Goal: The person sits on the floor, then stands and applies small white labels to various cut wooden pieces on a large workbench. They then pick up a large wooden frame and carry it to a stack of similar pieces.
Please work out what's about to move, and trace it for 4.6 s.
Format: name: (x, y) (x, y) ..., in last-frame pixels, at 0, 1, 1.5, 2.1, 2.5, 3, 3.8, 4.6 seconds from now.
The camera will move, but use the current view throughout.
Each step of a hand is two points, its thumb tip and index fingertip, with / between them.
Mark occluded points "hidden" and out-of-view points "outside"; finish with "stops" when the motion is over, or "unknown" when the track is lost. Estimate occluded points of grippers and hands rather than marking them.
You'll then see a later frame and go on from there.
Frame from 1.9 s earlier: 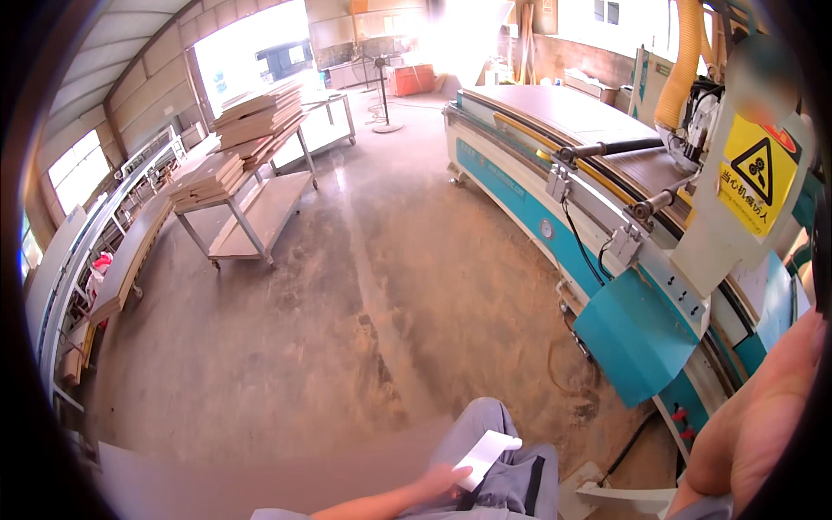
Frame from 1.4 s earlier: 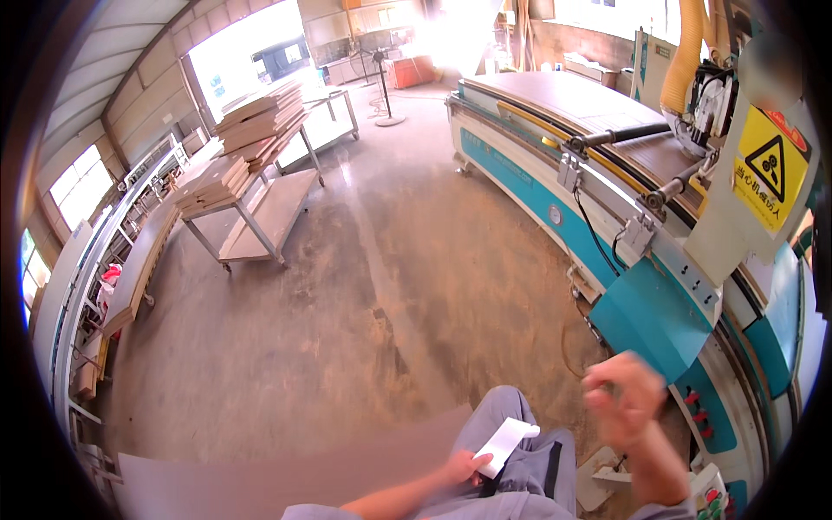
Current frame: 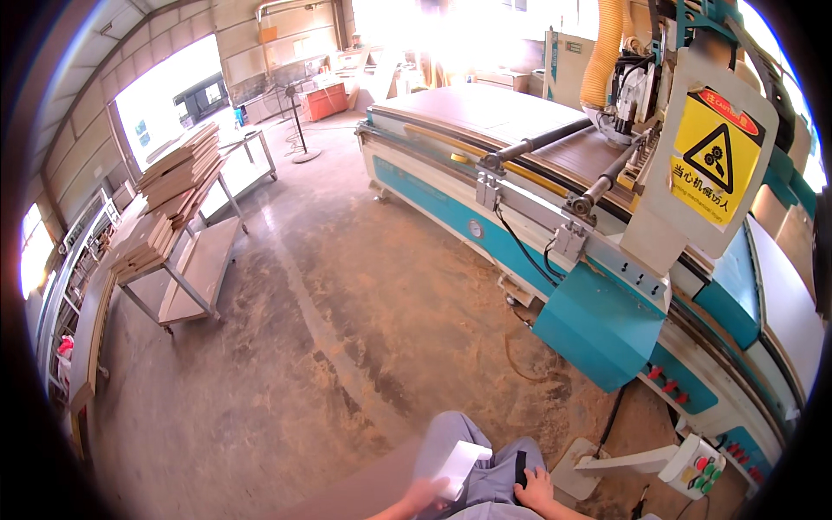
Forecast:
roll of white labels: (459, 468) (456, 462) (453, 460) (438, 443) (425, 427) (404, 406) (380, 381) (359, 354)
left hand: (442, 480)/(445, 495) (443, 475)/(444, 488) (439, 472)/(439, 487) (423, 471)/(420, 463) (404, 441)/(404, 455) (393, 442)/(388, 443) (364, 390)/(366, 406) (346, 361)/(349, 376)
right hand: (514, 487)/(526, 470) (513, 481)/(526, 466) (517, 419)/(516, 407) (454, 510)/(421, 510) (371, 467)/(356, 470) (304, 333)/(314, 329) (435, 296)/(436, 289) (430, 383)/(435, 378)

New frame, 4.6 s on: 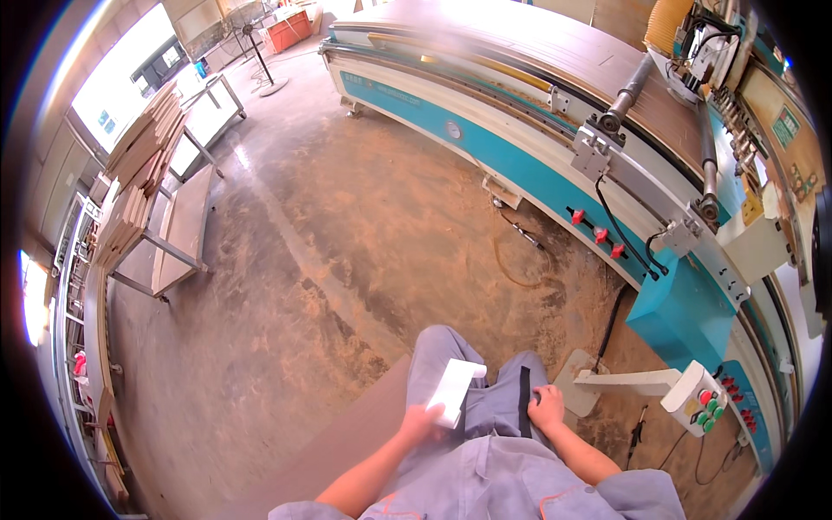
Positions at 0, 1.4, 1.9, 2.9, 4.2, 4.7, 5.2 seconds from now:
roll of white labels: (452, 391) (433, 368) (428, 362) (427, 359) (428, 359) (435, 356) (437, 355)
left hand: (441, 407)/(445, 419) (420, 384)/(424, 398) (416, 378)/(420, 393) (413, 375)/(417, 391) (413, 376)/(418, 389) (424, 369)/(429, 386) (428, 368)/(432, 383)

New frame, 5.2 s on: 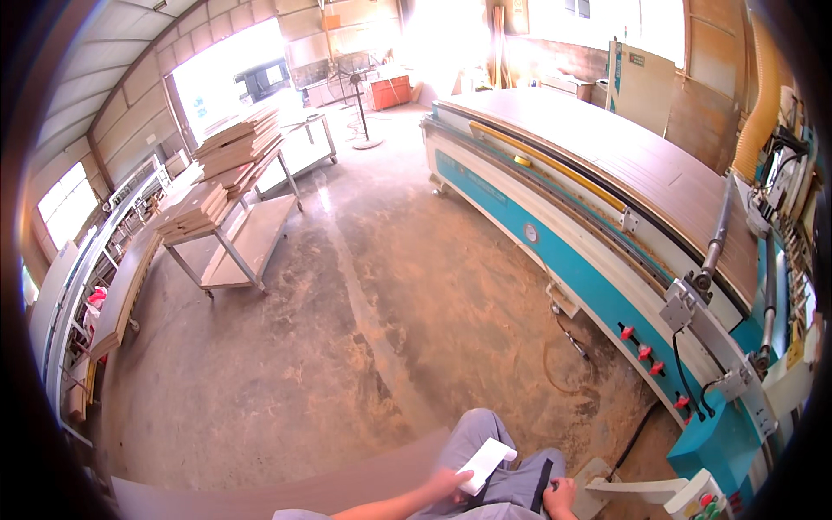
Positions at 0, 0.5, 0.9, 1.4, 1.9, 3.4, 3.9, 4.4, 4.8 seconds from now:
roll of white labels: (484, 464) (483, 464) (485, 462) (491, 458) (491, 460) (501, 465) stops
left hand: (472, 473)/(469, 486) (471, 473)/(467, 488) (474, 470)/(470, 486) (479, 466)/(476, 482) (481, 468)/(474, 484) (488, 473)/(488, 490) (484, 470)/(482, 487) stops
right hand: (549, 487)/(552, 484) (547, 485)/(552, 479) (549, 484)/(553, 480) (553, 482)/(556, 475) (557, 487)/(562, 477) (556, 483)/(560, 470) (553, 480)/(561, 465) (550, 479)/(556, 471) (552, 485)/(555, 478)

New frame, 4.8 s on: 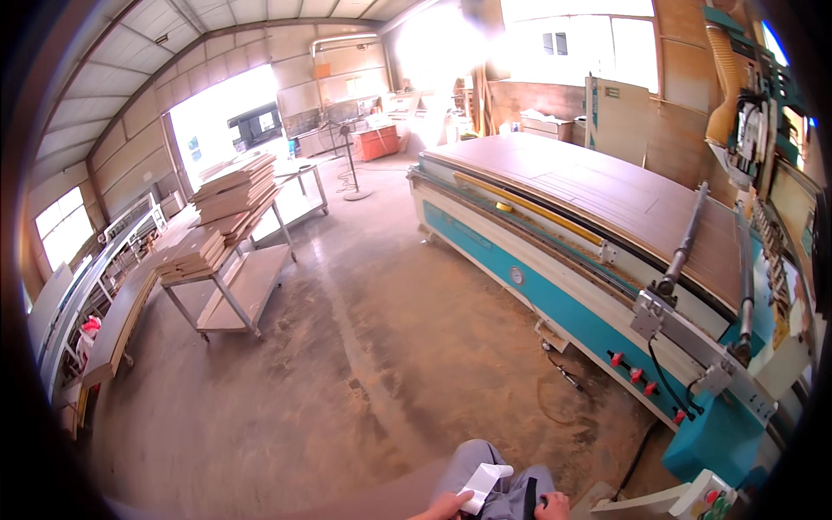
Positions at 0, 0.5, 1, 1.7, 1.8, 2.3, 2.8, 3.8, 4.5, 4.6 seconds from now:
roll of white labels: (481, 486) (487, 499) (485, 501) (500, 501) (504, 501) (504, 501) (503, 500) (512, 504) stops
left hand: (468, 493)/(465, 506) (473, 508)/outside (470, 510)/outside (489, 515)/(487, 510) (496, 509)/(488, 513) (495, 509)/(486, 516) (491, 517)/(494, 511) (515, 502)/(499, 517) (514, 499)/(498, 511) (513, 497)/(497, 510)

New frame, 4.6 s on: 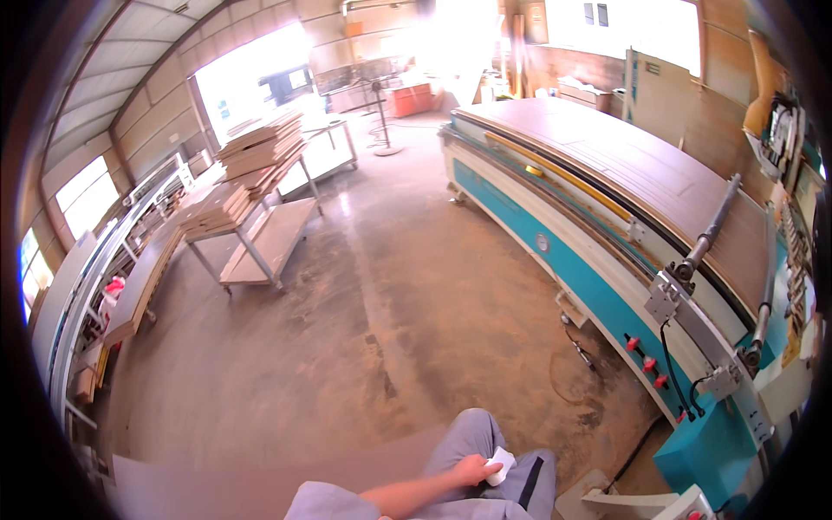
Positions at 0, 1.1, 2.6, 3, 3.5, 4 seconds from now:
roll of white labels: (499, 465) (494, 466) (491, 441) (512, 443) (508, 442) (493, 433)
air blow gun with hose: (581, 352) (581, 352) (581, 352) (581, 352) (581, 352) (548, 323)
left hand: (502, 465)/(486, 475) (487, 473)/(477, 480) (488, 449)/(475, 451) (514, 448)/(509, 449) (517, 441)/(507, 443) (488, 431)/(489, 440)
right hand: (638, 485)/(633, 487) outside (555, 443)/(554, 442) (562, 440)/(563, 439) (565, 414)/(566, 409) (532, 374)/(533, 374)

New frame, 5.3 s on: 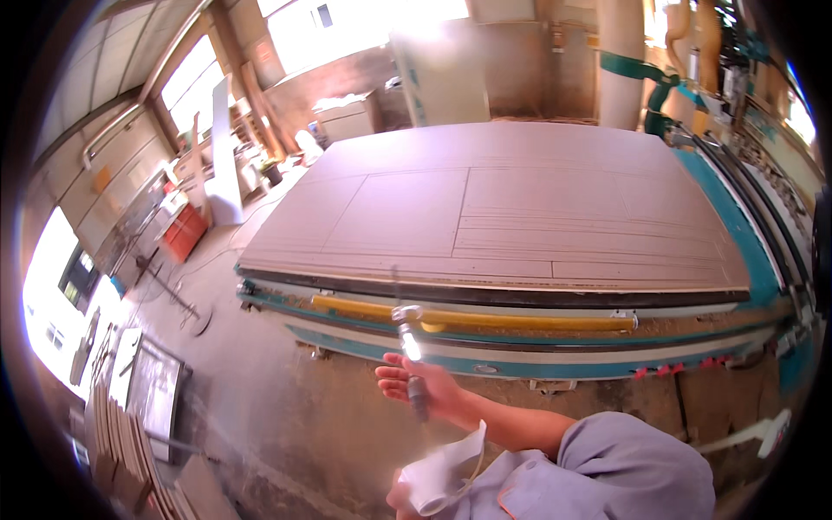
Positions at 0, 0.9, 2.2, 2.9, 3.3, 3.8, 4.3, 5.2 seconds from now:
roll of white labels: (435, 478) (275, 393) (287, 361) (373, 392) (379, 375) (432, 365) (535, 375) (650, 263)
air blow gun with hose: (412, 351) (283, 318) (490, 357) (434, 385) (557, 423) (590, 464) (612, 492) (677, 305)
left hand: (407, 480)/(417, 477) (257, 381)/(273, 386) (278, 348)/(288, 352) (362, 382)/(375, 395) (368, 358)/(380, 372) (415, 349)/(424, 361) (526, 370)/(528, 380) (648, 259)/(648, 269)
right hand: (404, 362)/(386, 361) (274, 291)/(271, 308) (511, 336)/(501, 345) (423, 367)/(422, 378) (564, 432)/(549, 422) outside (604, 493)/(602, 491) (667, 332)/(667, 329)

